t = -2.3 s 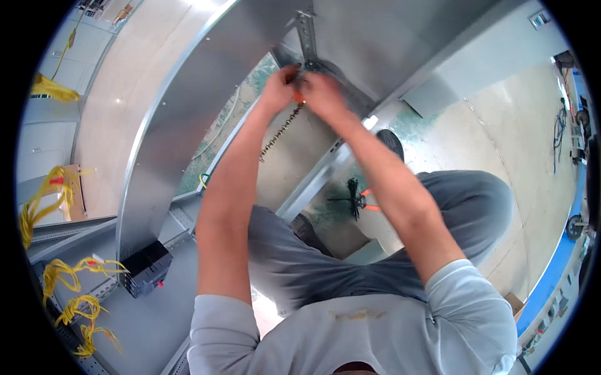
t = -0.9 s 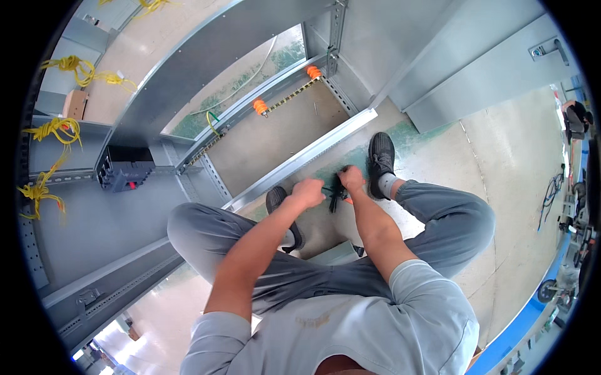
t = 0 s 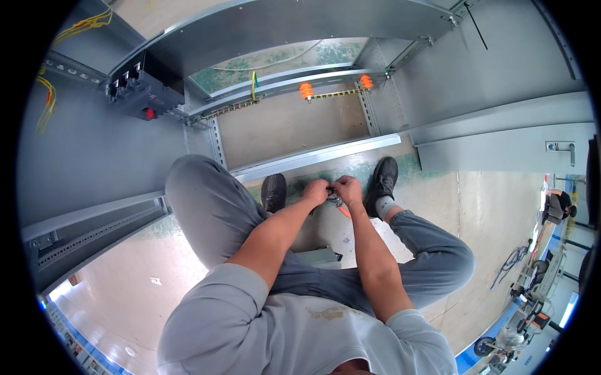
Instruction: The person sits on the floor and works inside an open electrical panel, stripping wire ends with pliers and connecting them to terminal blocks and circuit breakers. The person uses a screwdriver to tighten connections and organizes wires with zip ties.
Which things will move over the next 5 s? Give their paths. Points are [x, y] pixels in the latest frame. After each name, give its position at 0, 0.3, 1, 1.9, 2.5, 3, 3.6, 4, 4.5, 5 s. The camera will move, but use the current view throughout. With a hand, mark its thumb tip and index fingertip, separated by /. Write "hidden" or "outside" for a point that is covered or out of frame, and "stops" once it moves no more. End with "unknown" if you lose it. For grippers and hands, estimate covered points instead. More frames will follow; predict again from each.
bundle of black zip ties: [331, 191] [310, 202] [328, 185] stops
single black zip tie: hidden [344, 172] [286, 113] [276, 103] [275, 86] [274, 92] stops
left hand: [327, 191]/[328, 188] [319, 194]/[317, 192] [285, 85]/[282, 80] [279, 80]/[278, 81] [277, 78]/[282, 75] [266, 88]/[271, 87] [266, 88]/[270, 89] [266, 87]/[271, 89] [268, 90]/[273, 89] [269, 91]/[284, 77]
right hand: [333, 182]/[337, 185] [358, 159]/[357, 164] [300, 128]/[300, 128] [279, 118]/[281, 117] [271, 101]/[272, 99] [276, 100]/[275, 95] [278, 103]/[278, 99] [277, 102]/[277, 98] [274, 102]/[277, 97] [274, 99]/[281, 95]

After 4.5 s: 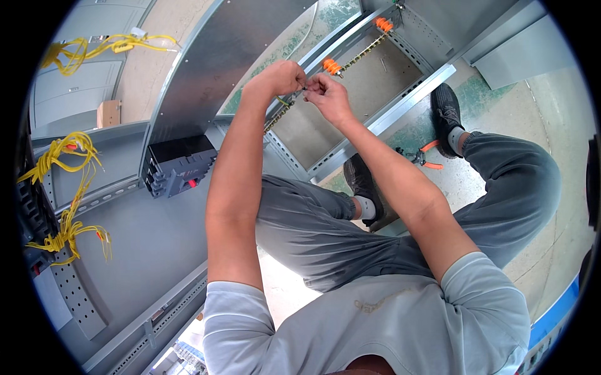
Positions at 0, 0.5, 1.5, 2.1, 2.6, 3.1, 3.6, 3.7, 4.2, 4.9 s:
orange-handled wire stripper pliers: [421, 157] [421, 157] [421, 157] [421, 157] [421, 157] [421, 157] [420, 156] [418, 156] [434, 147] [303, 106]
single black zip tie: [305, 88] [305, 88] [302, 84] [308, 85] [300, 84] [299, 78] [293, 84] [291, 82] [289, 98] hidden
left hand: [296, 86]/[300, 82] [296, 87]/[301, 66] [295, 94]/[294, 85] [298, 92]/[301, 80] [298, 93]/[299, 84] [302, 87]/[297, 75] [288, 81]/[283, 79] [287, 80]/[282, 77] [274, 101]/[267, 94] [238, 91]/[230, 85]
right hand: [308, 94]/[308, 87] [306, 92]/[310, 85] [305, 93]/[306, 97] [316, 82]/[328, 77] [309, 84]/[306, 86] [354, 79]/[355, 92] [424, 163]/[423, 145] [422, 161]/[422, 146] [431, 152]/[430, 150] [313, 81]/[300, 103]

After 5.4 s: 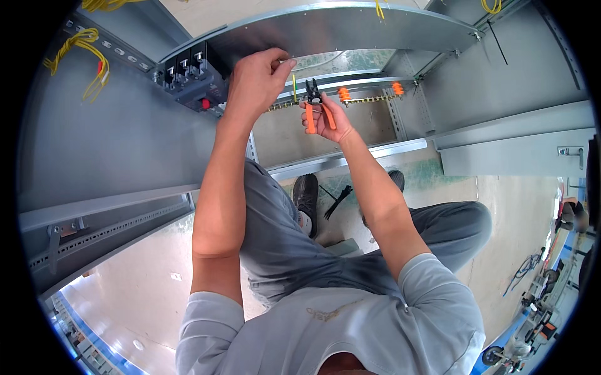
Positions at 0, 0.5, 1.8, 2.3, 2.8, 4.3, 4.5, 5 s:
orange-handled wire stripper pliers: [316, 105] [398, 106] [426, 90] [421, 101] [500, 61] [503, 51] [504, 48] hidden
left hand: [292, 64]/[284, 60] [295, 59]/[287, 59] [295, 55]/[285, 57] [296, 56]/[284, 58] [300, 59]/[291, 60] [312, 62]/[303, 58] [314, 62]/[306, 57] [326, 65]/[317, 58]
right hand: [324, 93]/[301, 106] [388, 105]/[380, 107] [412, 90]/[414, 94] [407, 99]/[407, 102] [473, 51]/[460, 46] [477, 38]/[478, 47] [476, 42]/[480, 51] unknown

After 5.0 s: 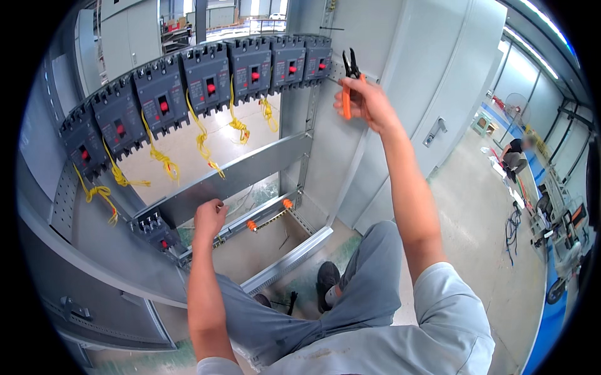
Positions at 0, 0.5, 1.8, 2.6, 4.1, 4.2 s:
orange-handled wire stripper pliers: [351, 82] [344, 34] [345, 39] [336, 40] [396, 104] [398, 115]
left hand: [226, 208]/[221, 206] [240, 204]/[235, 200] [302, 22]/[301, 22] [302, 26]/[302, 25] [334, 59]/[331, 58] [339, 87]/[336, 86]
right hand: [349, 78]/[343, 86] [341, 42]/[352, 45] [326, 22]/[347, 43] [324, 20]/[334, 43] [395, 97]/[379, 97] [399, 116]/[384, 113]

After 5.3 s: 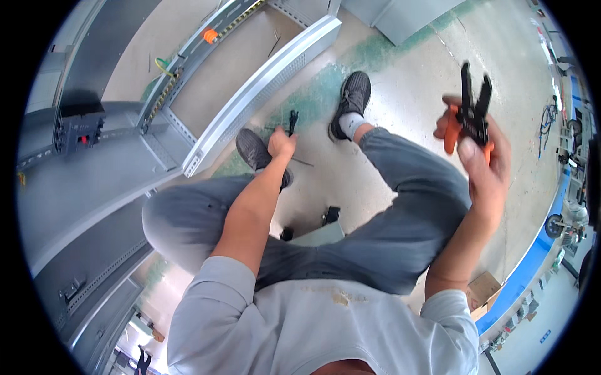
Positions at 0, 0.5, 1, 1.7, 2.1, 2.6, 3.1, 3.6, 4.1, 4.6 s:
orange-handled wire stripper pliers: [471, 117] [434, 169] [379, 197] [306, 353] [249, 368] [191, 343] [184, 350] hidden hidden hidden
bundle of black zip ties: [289, 131] [291, 140] [332, 250] outside outside [159, 323] [134, 319] [116, 303] [110, 293] [108, 309]
left hand: [295, 136]/[283, 131] [290, 133]/[289, 135] [337, 197]/[336, 191] [282, 347]/[280, 342] [231, 351]/[229, 343] [165, 303]/[169, 300] [129, 302]/[139, 299] [114, 294]/[119, 287] [110, 285]/[116, 280] [117, 297]/[121, 295]
right hand: [461, 143]/[451, 105] [420, 191]/[421, 155] [357, 222]/[362, 201] [296, 350]/[292, 343] [249, 368]/[237, 355] [194, 349]/[185, 332] [186, 355]/[181, 341] [257, 248]/[262, 246] [233, 258]/[236, 257] [113, 307]/[113, 304]

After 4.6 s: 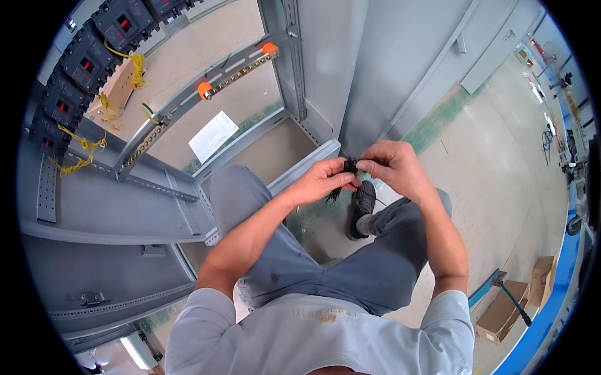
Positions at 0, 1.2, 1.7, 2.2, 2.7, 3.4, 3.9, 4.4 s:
bundle of black zip ties: [343, 178] [332, 208] [306, 215] stops
single black zip tie: hidden [357, 136] [350, 130] [289, 136] [261, 131] [228, 114] [210, 116] [199, 115]
left hand: [351, 175]/[360, 171] [337, 213]/[333, 210] [275, 125]/[272, 120] [186, 108]/[188, 104] [184, 115]/[178, 109] [213, 106]/[220, 102] [202, 108]/[205, 106] [195, 107]/[199, 105]
right hand: [365, 166]/[366, 161] [388, 126]/[387, 130] [379, 120]/[378, 125] [318, 123]/[316, 127] [282, 130]/[281, 134] [236, 114]/[233, 118] [215, 111]/[213, 112] [197, 106]/[197, 107]

